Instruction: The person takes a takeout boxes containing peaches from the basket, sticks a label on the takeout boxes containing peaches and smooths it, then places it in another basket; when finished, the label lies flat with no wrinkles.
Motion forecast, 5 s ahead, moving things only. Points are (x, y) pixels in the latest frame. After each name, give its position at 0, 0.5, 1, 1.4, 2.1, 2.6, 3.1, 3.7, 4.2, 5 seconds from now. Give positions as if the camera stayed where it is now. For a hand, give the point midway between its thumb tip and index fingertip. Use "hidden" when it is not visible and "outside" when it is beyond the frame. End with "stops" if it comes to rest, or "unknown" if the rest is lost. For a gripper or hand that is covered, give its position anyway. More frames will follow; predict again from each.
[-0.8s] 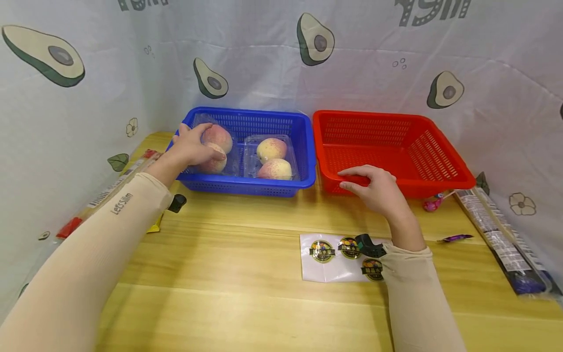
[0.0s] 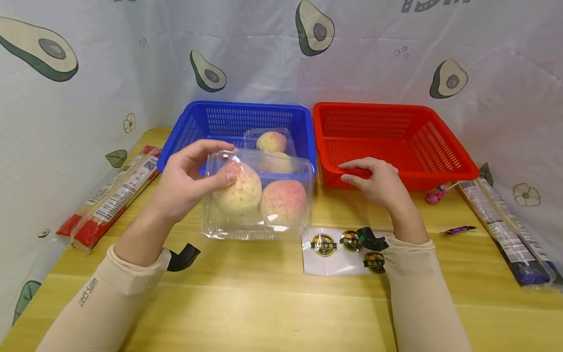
clear plastic box of two peaches: (259, 195) (253, 231) (252, 231) (251, 231) (267, 234) stops
round black and gold label: (323, 244) (323, 244) (323, 244) (323, 244) (335, 236) (334, 236) (334, 236) (337, 236) (287, 221) (271, 226)
white label backing sheet: (355, 252) (355, 252) (355, 252) (350, 254) (361, 246) (360, 247) (359, 247) (359, 245) (368, 244) (368, 244)
left hand: (241, 163) (244, 202) (243, 205) (250, 227) (265, 229) stops
right hand: (353, 173) (353, 173) (341, 181) (331, 249) (344, 240) (342, 241) (342, 241) (349, 234) (294, 218) (271, 220)

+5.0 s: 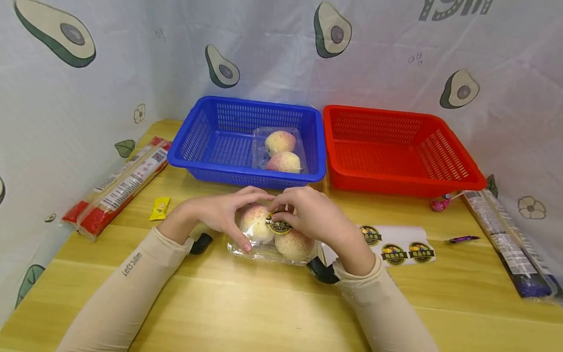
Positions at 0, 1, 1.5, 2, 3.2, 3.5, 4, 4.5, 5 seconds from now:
clear plastic box of two peaches: (274, 233) (274, 232) (276, 233) (275, 232) (278, 229) (288, 216) (346, 165) (380, 136) (365, 139)
round black and gold label: (279, 225) (278, 224) (279, 224) (280, 223) (278, 220) (294, 206) (359, 153) (389, 118) (368, 125)
left hand: (274, 226) (274, 226) (275, 227) (267, 215) (202, 143) stops
right hand: (281, 218) (291, 225) (300, 225) (304, 223) (307, 218) (325, 205) (395, 160) (424, 123) (392, 126)

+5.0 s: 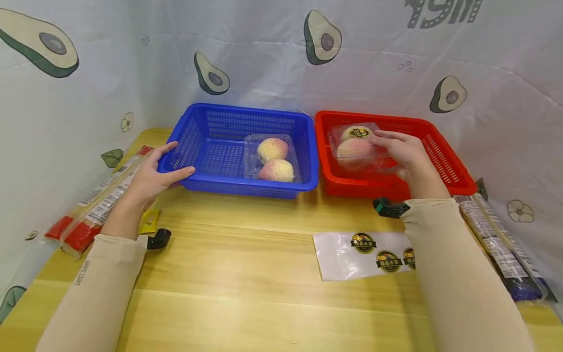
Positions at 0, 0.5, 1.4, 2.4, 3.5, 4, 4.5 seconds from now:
clear plastic box of two peaches: (357, 146) (349, 154) stops
clear plastic box of two peaches: (272, 158) (272, 158) (272, 158) (271, 153) (274, 208) (272, 237) (268, 238)
round black and gold label: (360, 132) (353, 147) stops
left hand: (192, 154) (192, 153) (254, 148) (279, 143) (260, 161) (262, 201) (263, 216)
right hand: (384, 133) (378, 152) (368, 182) stops

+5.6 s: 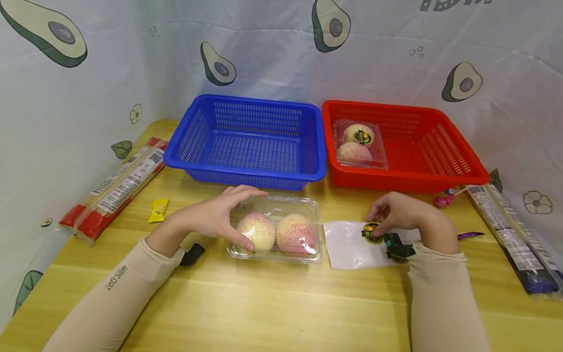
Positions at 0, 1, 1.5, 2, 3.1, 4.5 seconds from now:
round black and gold label: (373, 232) (299, 218) (283, 219) (277, 223) stops
left hand: (270, 222) (272, 221) (271, 221) (272, 221) (273, 226) (253, 189)
right hand: (382, 231) (309, 215) (287, 212) (282, 220) (292, 232) (313, 224)

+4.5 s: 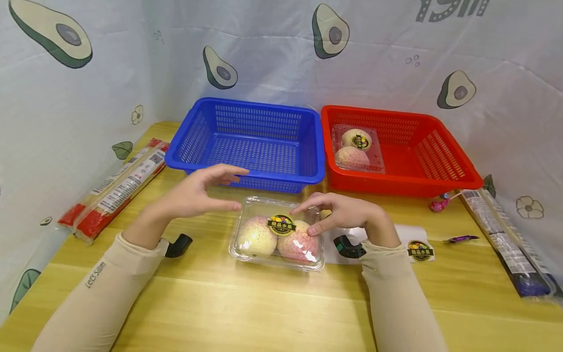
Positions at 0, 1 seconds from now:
left hand: (253, 190) (197, 146)

